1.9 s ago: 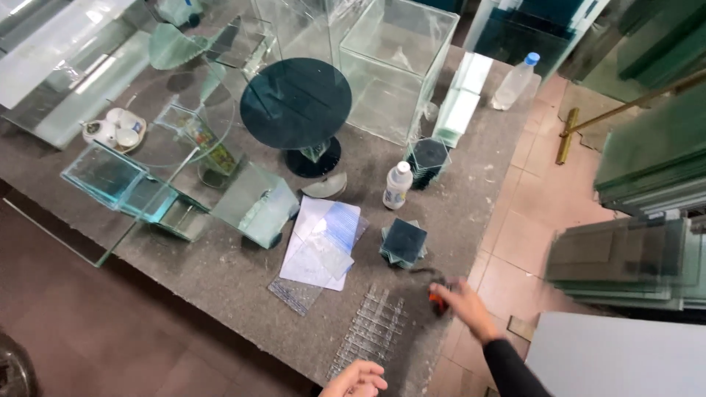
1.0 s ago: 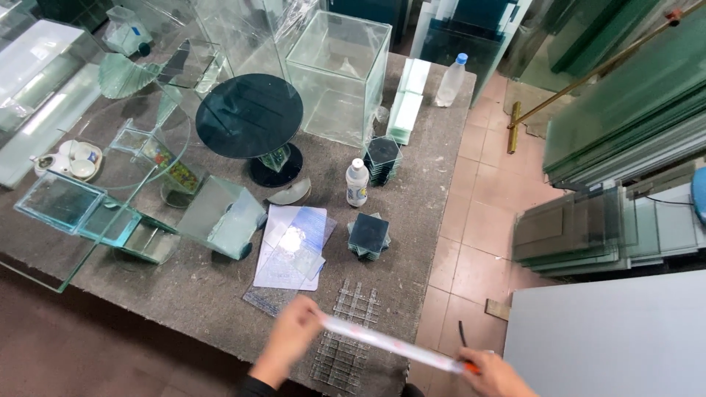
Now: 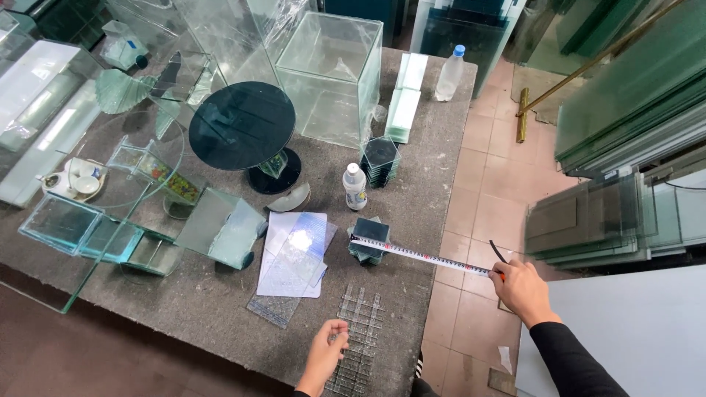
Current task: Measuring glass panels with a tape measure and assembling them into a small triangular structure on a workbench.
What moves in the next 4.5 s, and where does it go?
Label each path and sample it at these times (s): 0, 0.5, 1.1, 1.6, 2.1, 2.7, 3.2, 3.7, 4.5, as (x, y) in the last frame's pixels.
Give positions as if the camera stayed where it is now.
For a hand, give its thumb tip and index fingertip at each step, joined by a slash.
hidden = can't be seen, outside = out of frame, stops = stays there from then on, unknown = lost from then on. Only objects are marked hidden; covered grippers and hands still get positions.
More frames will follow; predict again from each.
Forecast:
orange and black tape measure: (502, 278) (477, 310) (354, 388) (348, 390) (439, 340) (471, 271) (448, 392) hidden hidden
left hand: (344, 333)/(349, 327) (345, 333)/(349, 329) (315, 346)/(322, 344) (272, 316)/(279, 305) (267, 339)/(275, 327) (300, 362)/(309, 353) (291, 309)/(258, 290) (294, 318)/(252, 293) outside/(293, 375)
right hand: (492, 273)/(493, 277) (466, 291)/(461, 305) (354, 363)/(342, 375) (347, 366)/(335, 378) (424, 318)/(426, 336) (453, 268)/(462, 278) (433, 366)/(437, 387) unknown

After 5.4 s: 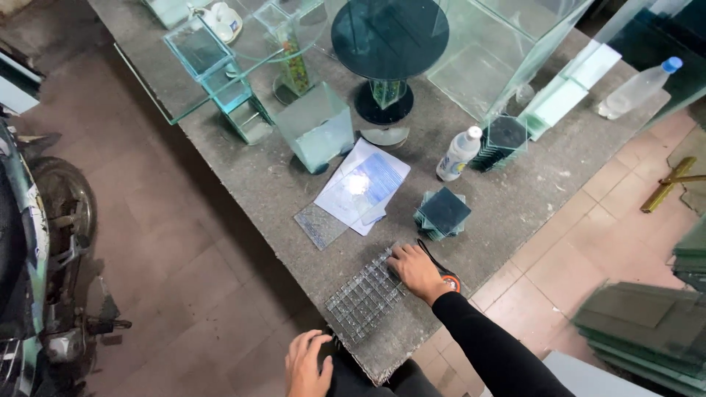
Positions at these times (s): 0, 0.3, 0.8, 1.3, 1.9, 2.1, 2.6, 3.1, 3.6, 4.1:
narrow clear glass strip: hidden (380, 271) (423, 295) (491, 214) (459, 192) (460, 194) (462, 191) (462, 195) (455, 197) (455, 198)
narrow clear glass strip: hidden hidden hidden (399, 278) (438, 208) (439, 208) (440, 216) stops
narrow clear glass strip: hidden hidden hidden hidden hidden hidden hidden (413, 275) (406, 280) (475, 228)
left hand: (327, 360)/(331, 340) (350, 325)/(350, 313) (359, 302)/(355, 295) (407, 288)/(402, 279) (446, 212)/(441, 206) (449, 211)/(442, 206) (430, 224)/(422, 221) (405, 291)/(401, 288) (403, 295)/(399, 295) (468, 241)/(461, 238)
right hand: (401, 265)/(395, 266) (391, 269)/(394, 263) (439, 301)/(435, 297) (503, 219)/(498, 220) (471, 197)/(466, 189) (469, 198)/(462, 189) (476, 193)/(470, 183) (506, 212)/(502, 209) (468, 201)/(464, 195) (491, 223)/(481, 215)

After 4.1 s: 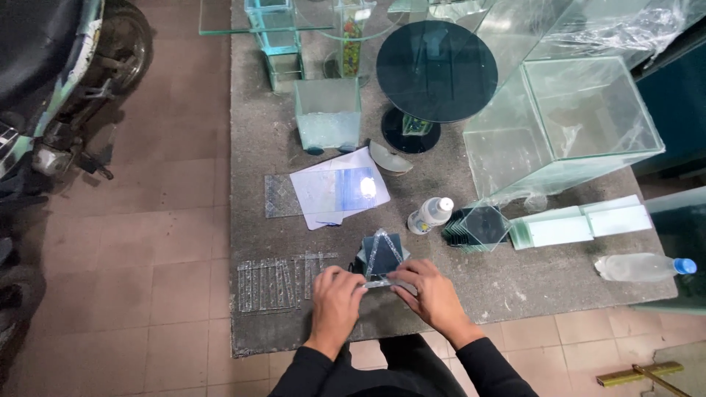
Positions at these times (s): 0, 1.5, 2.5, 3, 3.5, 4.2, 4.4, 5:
narrow clear glass strip: (377, 283) (386, 268) (385, 268) (380, 269) (380, 269) hidden hidden hidden
left hand: (365, 290)/(361, 283) (373, 274)/(371, 268) (373, 275)/(372, 261) (305, 285)/(299, 275) (306, 280)/(307, 279) (355, 276)/(355, 271) (356, 275)/(357, 276) (320, 283)/(307, 270)
right hand: (391, 288)/(388, 275) (402, 270)/(401, 261) (404, 271)/(400, 264) (405, 278)/(405, 275) (410, 274)/(409, 264) (413, 265)/(409, 254) (413, 264)/(409, 255) (443, 282)/(436, 275)

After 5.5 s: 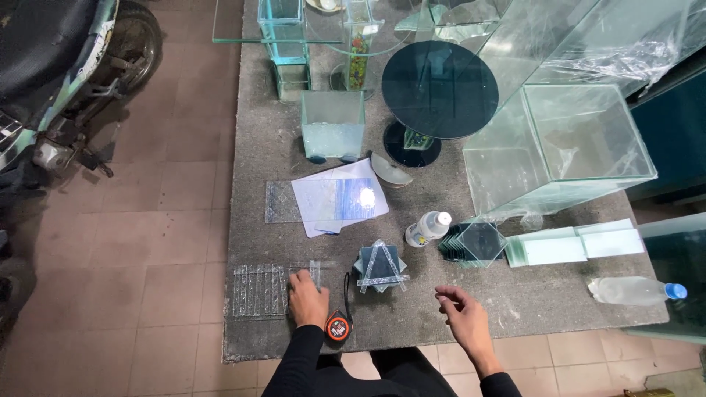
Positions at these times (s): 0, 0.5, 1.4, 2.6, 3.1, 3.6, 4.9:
narrow clear glass strip: hidden hidden (348, 280) (386, 270) (390, 255) stops
narrow clear glass strip: hidden hidden (342, 278) (370, 273) (349, 264) (328, 263) (333, 263)
narrow clear glass strip: hidden hidden hidden hidden (345, 264) (324, 262) (329, 262)
left hand: (321, 288)/(309, 278) (318, 290)/(313, 276) (352, 293)/(346, 284) (387, 279)/(390, 288) (363, 269)/(363, 273) (339, 269)/(342, 271) (343, 268)/(349, 270)
right hand: (443, 298)/(435, 291) (442, 299)/(434, 294) (374, 289)/(370, 280) (390, 285)/(393, 281) (395, 265)/(400, 264) (392, 262)/(398, 261) (389, 261)/(398, 254)

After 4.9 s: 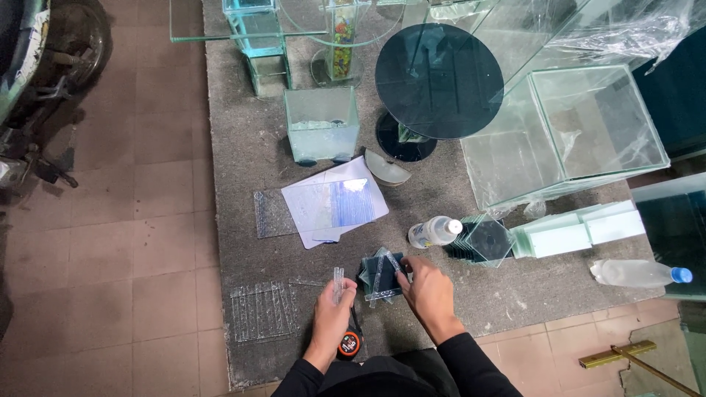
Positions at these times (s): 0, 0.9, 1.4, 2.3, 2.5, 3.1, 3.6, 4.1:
narrow clear glass strip: (340, 283) (381, 281) stops
narrow clear glass strip: (335, 283) (357, 267) (368, 259) (371, 257) (372, 257) (372, 258) (359, 288) (405, 330)
left hand: (351, 289)/(357, 289) (389, 307)/(391, 308) (378, 274)/(377, 274) (381, 274)/(379, 274) (383, 274)/(380, 274) (385, 277)/(379, 276) (365, 303)/(363, 289) (399, 330)/(399, 335)
right hand: (398, 273)/(406, 265) (397, 291)/(399, 300) (424, 279)/(419, 274) (409, 279)/(410, 271) (410, 279)/(410, 272) (409, 280)/(410, 271) (434, 273)/(431, 268) (413, 328)/(415, 327)

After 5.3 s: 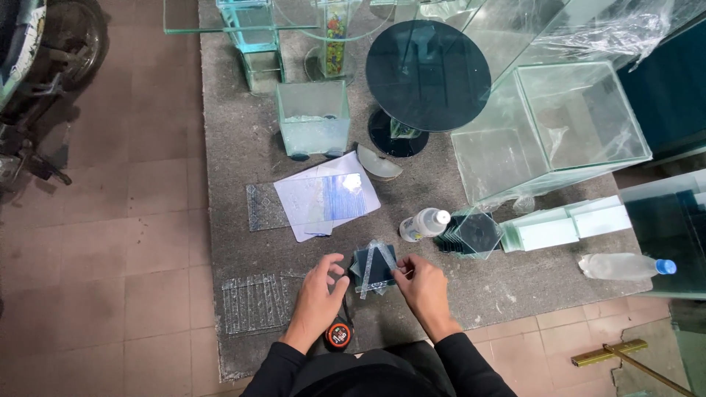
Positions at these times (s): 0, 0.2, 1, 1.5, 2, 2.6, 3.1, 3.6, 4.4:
narrow clear glass strip: hidden hidden (418, 254) (391, 274) (375, 283) (375, 281) (377, 283) (382, 285) (382, 285)
small bunch of clear glass strips: hidden hidden hidden hidden hidden hidden (288, 286) (316, 287) (363, 311)
left hand: (344, 278)/(342, 260) (337, 285)/(339, 270) (383, 287)/(380, 277) (375, 293)/(367, 264) (363, 295)/(356, 277) (296, 301)/(278, 288) (290, 302)/(282, 285) (319, 299)/(315, 290) (376, 310)/(373, 321)
right hand: (395, 273)/(400, 271) (396, 274)/(401, 272) (422, 278)/(428, 276) (405, 281)/(404, 274) (393, 286)/(393, 279) (395, 276)/(392, 270) (403, 277)/(400, 275) (367, 306)/(363, 299) (380, 321)/(382, 316)

